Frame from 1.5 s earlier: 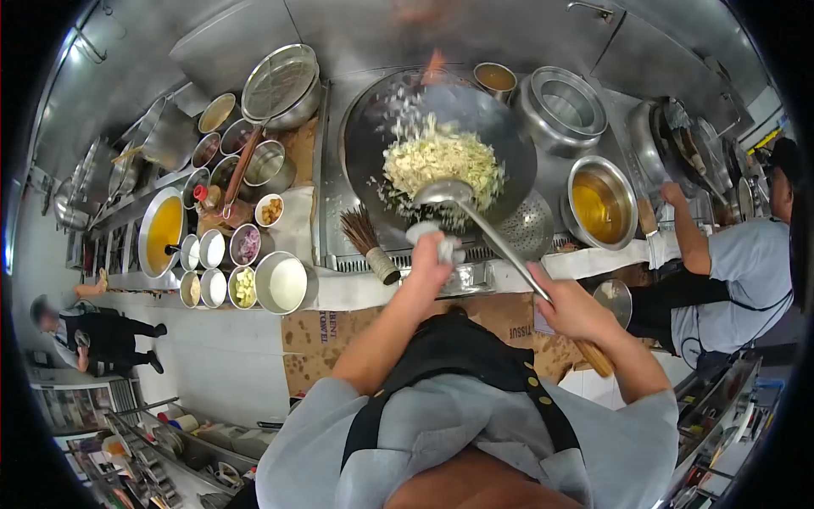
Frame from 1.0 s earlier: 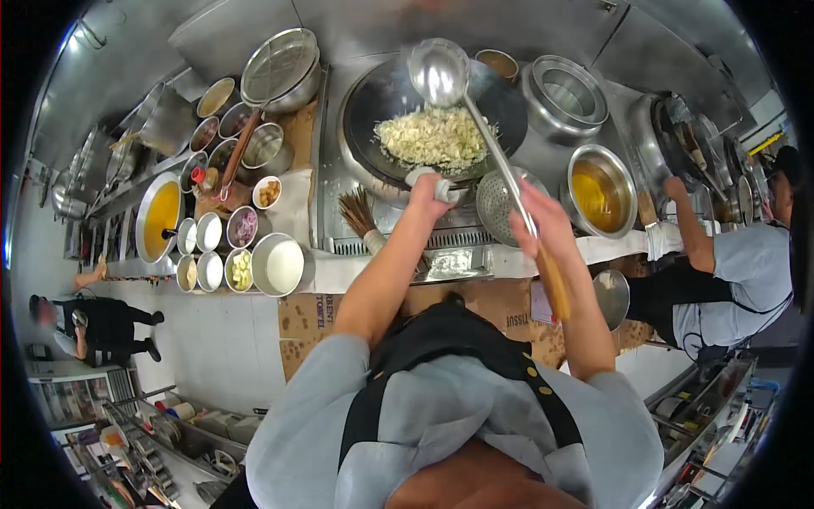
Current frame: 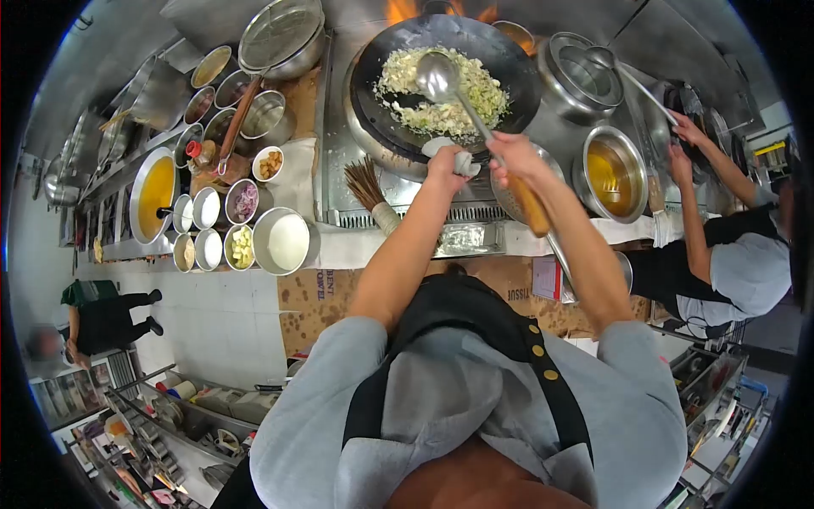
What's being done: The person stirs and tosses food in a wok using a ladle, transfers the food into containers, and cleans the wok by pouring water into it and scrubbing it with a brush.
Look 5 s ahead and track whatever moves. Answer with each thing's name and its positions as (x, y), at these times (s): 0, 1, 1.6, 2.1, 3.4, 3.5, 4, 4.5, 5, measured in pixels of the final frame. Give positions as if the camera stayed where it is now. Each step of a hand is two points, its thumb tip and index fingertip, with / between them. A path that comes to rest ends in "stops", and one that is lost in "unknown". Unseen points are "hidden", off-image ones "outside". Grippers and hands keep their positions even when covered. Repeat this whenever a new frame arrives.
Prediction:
large black wok: (445, 88) (445, 86) (445, 86) (448, 90) (453, 119) (453, 103) (442, 88) stops
steel ladle with wooden handle: (481, 130) (495, 119) (506, 117) (504, 86) (521, 165) (530, 161) (517, 177) (441, 128) (545, 189)
small white cloth: (452, 155) (452, 154) (449, 154) (450, 154) (443, 218) (441, 187) (445, 154) (434, 146) (446, 155)
left hand: (459, 150)/(463, 149) (461, 146)/(462, 144) (461, 147)/(455, 146) (464, 147)/(459, 146) (455, 213)/(452, 204) (451, 189)/(449, 180) (453, 148)/(453, 147) (458, 147)/(462, 147) (455, 145)/(457, 141)
right hand: (489, 141)/(483, 140) (503, 136)/(504, 114) (533, 151)/(520, 117) (524, 116)/(515, 84) (534, 206)/(536, 170) (546, 223)/(547, 185) (553, 221)/(540, 188) (455, 154)/(445, 138) (580, 230)/(565, 192)

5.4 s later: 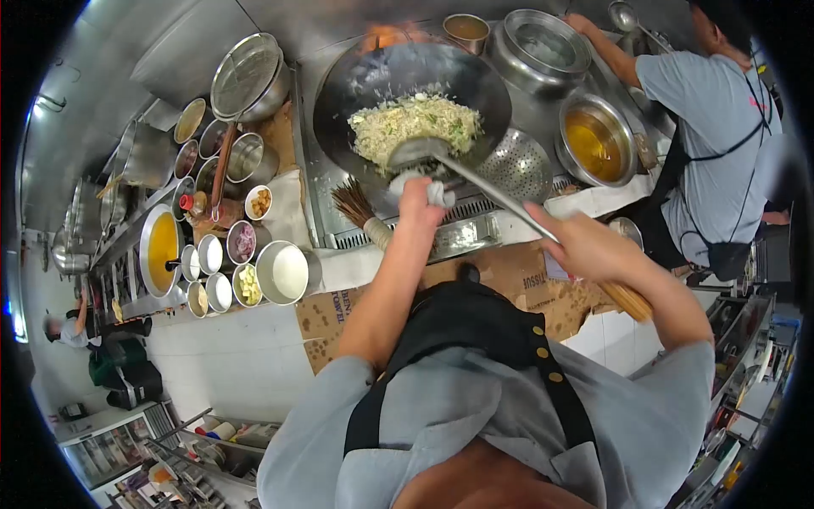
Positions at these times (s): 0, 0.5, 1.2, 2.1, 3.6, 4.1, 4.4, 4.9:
large black wok: (412, 112) (413, 105) (405, 96) (394, 98) (396, 95) (414, 129) (405, 114) (412, 134)
steel ladle with wooden handle: (509, 206) (500, 191) (449, 126) (416, 66) (401, 46) (478, 62) (447, 82) (464, 94)
small white cloth: (422, 188) (424, 177) (416, 159) (417, 156) (418, 159) (430, 233) (424, 193) (430, 230)
left hand: (427, 179)/(429, 175) (428, 170)/(429, 167) (425, 152)/(424, 148) (429, 147)/(425, 146) (425, 154)/(424, 154) (440, 220)/(439, 216) (436, 190)/(433, 187) (442, 225)/(440, 221)
right hand: (550, 246)/(534, 207) (534, 231)/(520, 190) (463, 123)/(447, 115) (408, 3)/(420, 18) outside (486, 24)/(492, 44) (446, 43)/(455, 62) (472, 75)/(479, 88)

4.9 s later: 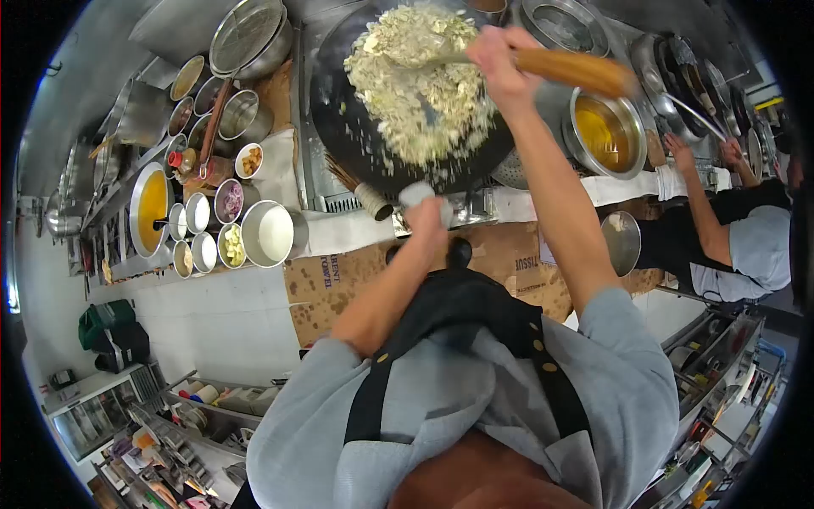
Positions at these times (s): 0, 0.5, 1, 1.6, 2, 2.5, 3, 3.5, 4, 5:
large black wok: (415, 99) (418, 104) (419, 90) (418, 70) (415, 63) (408, 62) (407, 62) (410, 75) (414, 82) (404, 58)
steel ladle with wooden handle: (473, 56) (493, 70) (505, 77) (485, 51) (472, 129) (457, 94) (469, 139) (510, 169) (506, 175) (452, 81)
small white cloth: (425, 200) (424, 215) (417, 194) (428, 144) (418, 129) (418, 121) (425, 123) (420, 141) (411, 172) (415, 125)
left hand: (438, 196)/(437, 191) (438, 204)/(436, 195) (430, 189)/(430, 182) (437, 141)/(437, 137) (427, 122)/(428, 120) (431, 114)/(432, 112) (433, 116)/(433, 115) (428, 131)/(427, 127) (421, 170)/(418, 164) (424, 117)/(423, 116)
right hand: (484, 37)/(491, 52) (518, 42)/(521, 68) (521, 36)/(525, 60) (494, 13)/(499, 32) (507, 154)/(497, 138) (490, 128)/(477, 94) (516, 182)/(494, 142) (586, 243)/(555, 185) (560, 242)/(545, 190) (474, 90)/(473, 92)

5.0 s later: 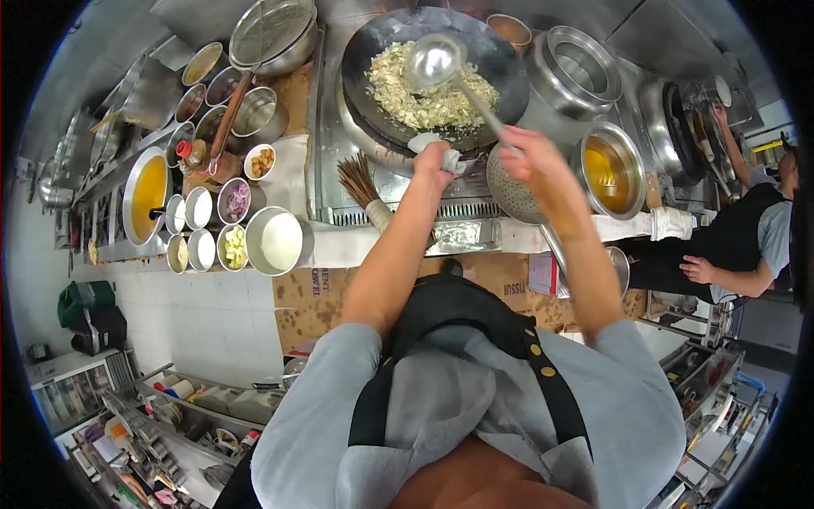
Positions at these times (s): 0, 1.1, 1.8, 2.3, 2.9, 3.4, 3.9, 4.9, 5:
large black wok: (435, 81) (448, 89) (443, 94) (438, 81) (452, 96) (452, 84) (439, 84) stops
steel ladle with wooden handle: (488, 117) (507, 165) (511, 158) (467, 129) (530, 202) (540, 157) (532, 120) (534, 150) (516, 167)
small white cloth: (436, 150) (438, 169) (434, 182) (444, 152) (434, 171) (442, 153) stops
left hand: (447, 144)/(445, 142) (446, 169)/(447, 167) (445, 178)/(445, 173) (455, 144)/(458, 143) (444, 164)/(447, 162) (455, 143)/(456, 141) stops
right hand: (509, 130)/(506, 131) (525, 208)/(515, 170) (526, 215)/(527, 179) (488, 164)/(474, 133) (559, 252)/(552, 207) (560, 201)/(555, 175) (550, 131)/(539, 133) (546, 177)/(545, 154) (542, 202)/(539, 181)

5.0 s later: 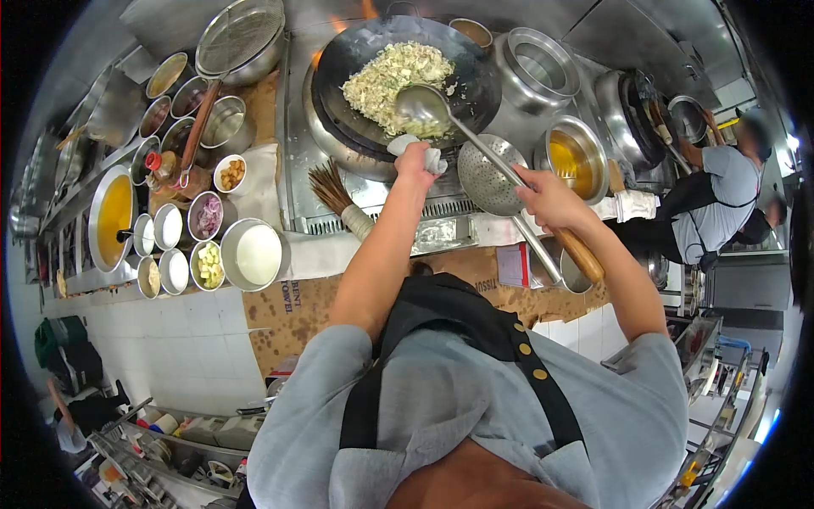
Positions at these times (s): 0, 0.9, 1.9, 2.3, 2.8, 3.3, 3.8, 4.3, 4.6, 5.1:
large black wok: (408, 87) (419, 122) (415, 84) (412, 83) (423, 101) (422, 99) (417, 89) (414, 85) (415, 83) (416, 91)
steel ladle with wooden handle: (496, 160) (492, 160) (484, 119) (485, 126) (535, 204) (508, 199) (506, 144) (498, 133) (499, 114) (494, 142)
small white cloth: (416, 150) (414, 226) (413, 152) (413, 150) (416, 172) (417, 169) (414, 153) (415, 152) (418, 151) (412, 161)
left hand: (426, 143)/(424, 143) (426, 223)/(425, 217) (424, 148)/(424, 145) (424, 144)/(424, 141) (424, 164)/(425, 161) (425, 163)/(425, 160) (426, 142)/(429, 141) (425, 141)/(427, 139) (432, 140)/(429, 137) (420, 153)/(420, 149)
right hand: (523, 190)/(517, 173) (515, 215)/(511, 176) (497, 127)/(488, 130) (498, 145)/(489, 140) (575, 249)/(562, 209) (540, 243)/(533, 205) (523, 179)/(513, 163) (502, 142)/(494, 145) (508, 119)/(503, 124) (516, 181)/(508, 143)

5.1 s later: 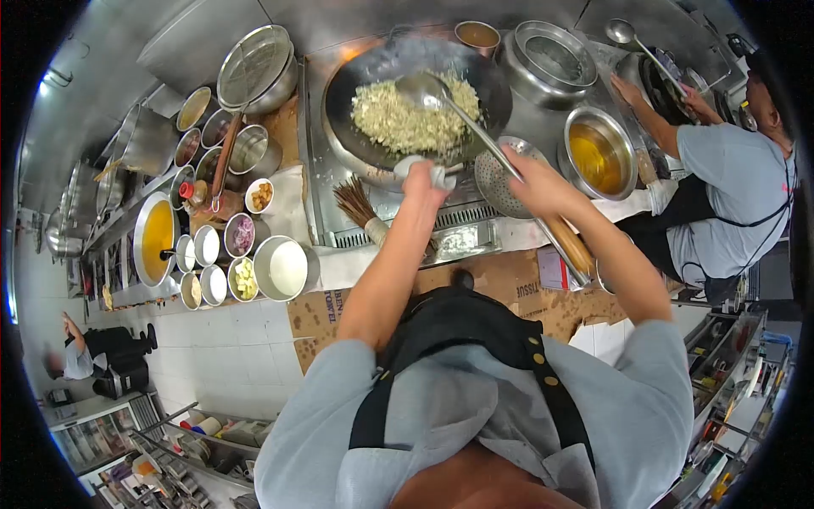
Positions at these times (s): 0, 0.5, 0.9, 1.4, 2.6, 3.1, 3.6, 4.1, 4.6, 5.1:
large black wok: (418, 103) (425, 134) (423, 132) (424, 139) (425, 103) (418, 101) (416, 97) (412, 98) (415, 110) (426, 145)
steel ladle with wooden handle: (491, 145) (489, 167) (488, 164) (487, 171) (496, 187) (484, 118) (464, 117) (462, 129) (500, 158) (509, 193)
small white cloth: (424, 172) (422, 241) (423, 234) (421, 246) (428, 180) (429, 163) (432, 161) (430, 161) (424, 172) (425, 250)
left hand: (430, 163)/(431, 159) (434, 231)/(432, 219) (432, 229)/(435, 225) (434, 233)/(435, 230) (439, 174)/(439, 172) (439, 152)/(440, 150) (440, 152)/(442, 150) (439, 152)/(440, 151) (432, 163)/(434, 161) (438, 248)/(437, 240)
right hand: (517, 182)/(506, 144) (524, 222)/(513, 179) (519, 215)/(510, 177) (520, 227)/(509, 186) (529, 232)/(515, 194) (501, 130)/(492, 134) (471, 126)/(466, 126) (493, 164)/(483, 135) (548, 207)/(523, 167) (547, 253)/(534, 210)

